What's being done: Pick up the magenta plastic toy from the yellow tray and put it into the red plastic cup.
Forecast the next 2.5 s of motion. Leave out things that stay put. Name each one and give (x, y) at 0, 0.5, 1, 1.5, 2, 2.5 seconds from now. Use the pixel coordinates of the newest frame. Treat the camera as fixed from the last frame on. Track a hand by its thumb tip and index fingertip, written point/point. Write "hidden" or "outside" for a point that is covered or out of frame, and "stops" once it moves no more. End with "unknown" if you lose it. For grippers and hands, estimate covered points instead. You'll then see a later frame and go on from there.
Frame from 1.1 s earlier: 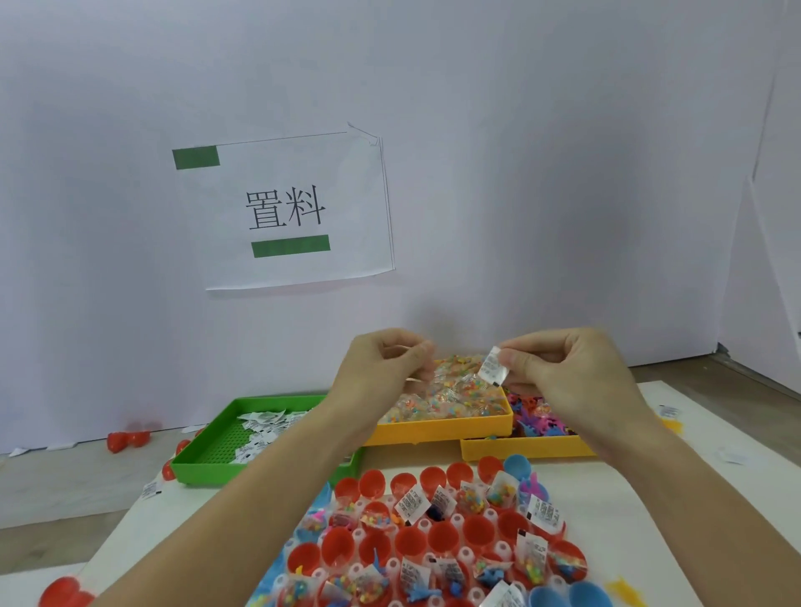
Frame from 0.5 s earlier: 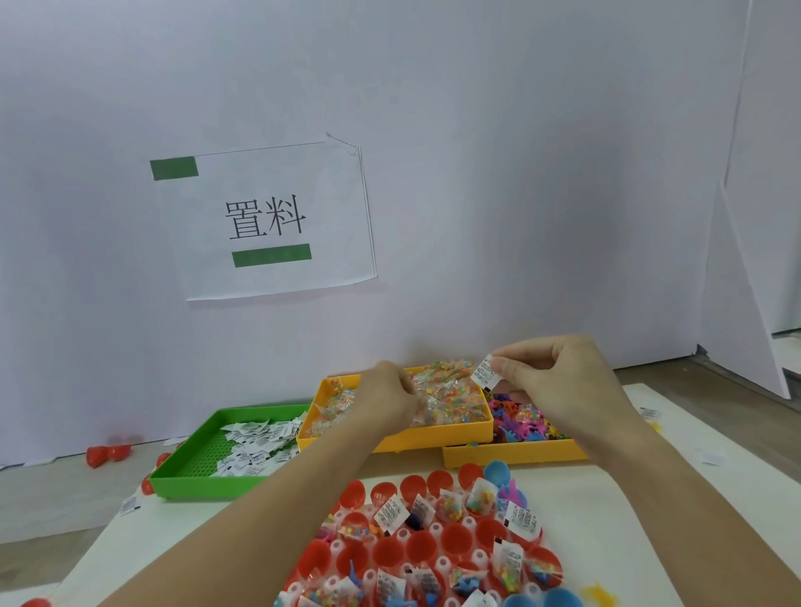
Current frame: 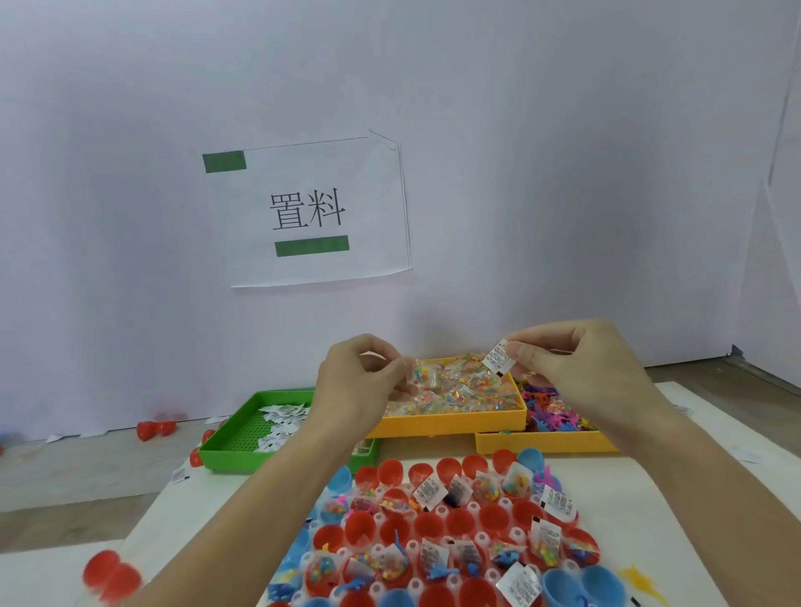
small white printed label: (499, 358) (501, 361) (450, 352) (396, 378) (395, 385) (380, 383)
small clear bag of colorful beads: hidden hidden (366, 369) (386, 388) (408, 410) (395, 408)
left hand: (406, 359)/(401, 367) (404, 355)/(397, 361) (356, 367)/(363, 362) (376, 377)/(384, 376) (408, 391)/(397, 382) (393, 383)/(386, 377)
right hand: (507, 342)/(501, 340) (506, 345)/(502, 341) (462, 332)/(447, 331) (399, 355)/(388, 354) (395, 370)/(384, 368) (379, 364)/(374, 367)

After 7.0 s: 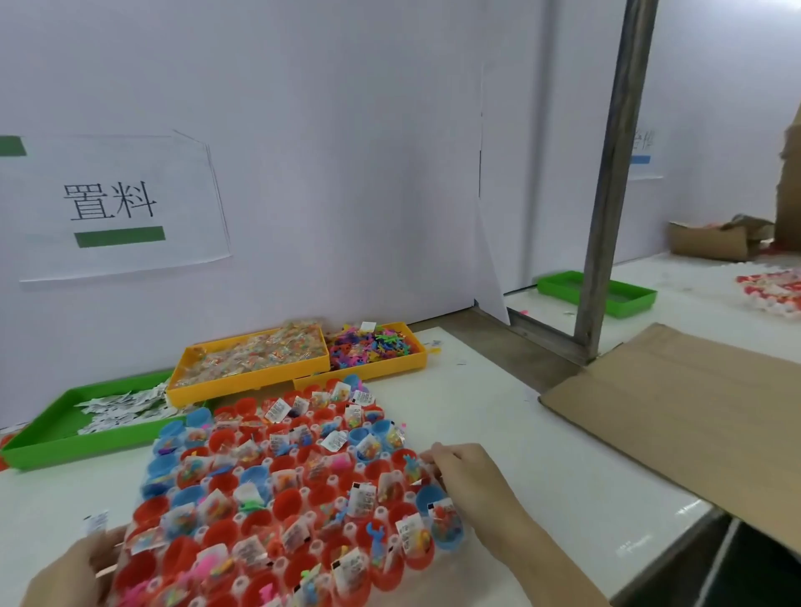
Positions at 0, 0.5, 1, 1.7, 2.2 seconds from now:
tray of red and blue plastic cups: hidden hidden (634, 439) (727, 409) (717, 412)

